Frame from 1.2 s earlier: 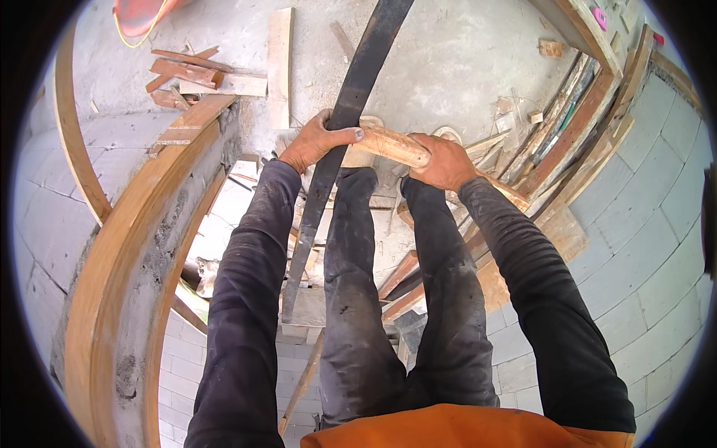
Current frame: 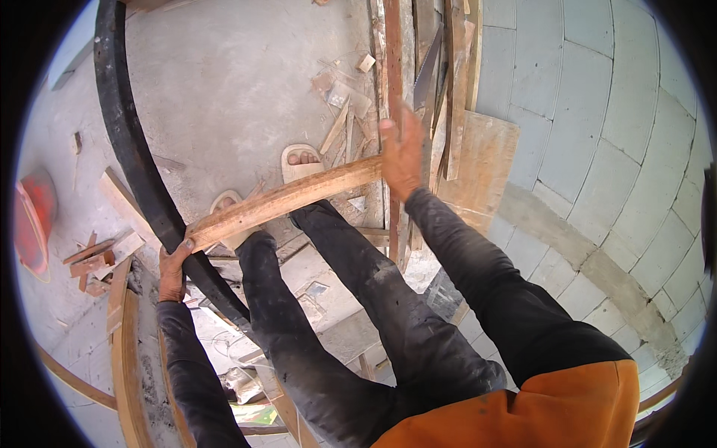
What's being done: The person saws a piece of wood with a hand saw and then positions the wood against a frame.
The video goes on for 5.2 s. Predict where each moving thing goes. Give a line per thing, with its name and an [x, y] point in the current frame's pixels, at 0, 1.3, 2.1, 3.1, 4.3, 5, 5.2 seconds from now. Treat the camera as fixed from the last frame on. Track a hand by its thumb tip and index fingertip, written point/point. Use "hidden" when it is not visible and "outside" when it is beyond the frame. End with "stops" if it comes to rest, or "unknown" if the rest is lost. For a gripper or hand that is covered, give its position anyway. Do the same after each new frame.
light wooden batten: [286, 199] [293, 194] [278, 186] [277, 190] [304, 190] [328, 177] [324, 173]
left hand: [189, 240]/[186, 231] [199, 248]/[188, 241] [208, 237]/[194, 222] [208, 241]/[195, 226] [216, 233]/[176, 218] [347, 189]/[334, 167] [347, 188]/[329, 148]
right hand: [378, 129]/[398, 107] [399, 146]/[414, 128] [204, 174]/[208, 159] [201, 167]/[205, 145] [402, 166]/[411, 155] [394, 152]/[403, 136] [398, 159]/[407, 141]

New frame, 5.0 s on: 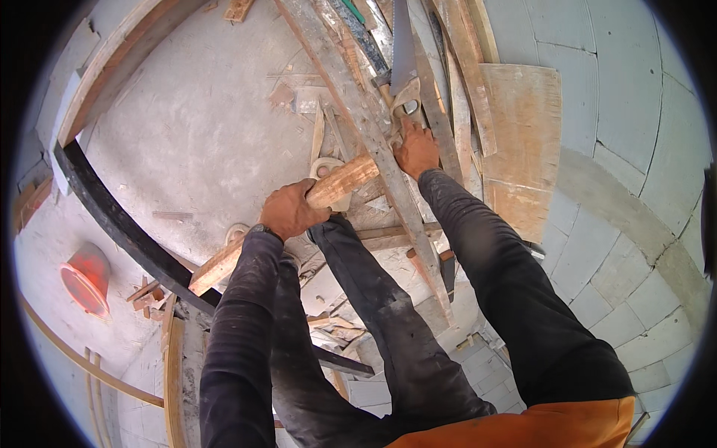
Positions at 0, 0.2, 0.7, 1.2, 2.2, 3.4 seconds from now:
light wooden batten: [308, 200] [297, 200] [290, 243] stops
left hand: [325, 212]/[314, 186] [324, 211]/[296, 172] [229, 341]/[214, 318] [157, 399]/[146, 369] [210, 424]/[208, 408] [95, 421]/[80, 391]
right hand: [392, 144]/[400, 120] [393, 155]/[400, 128] outside/[275, 411] [421, 380]/[438, 357] [382, 346]/[385, 332] [465, 266]/[454, 247]

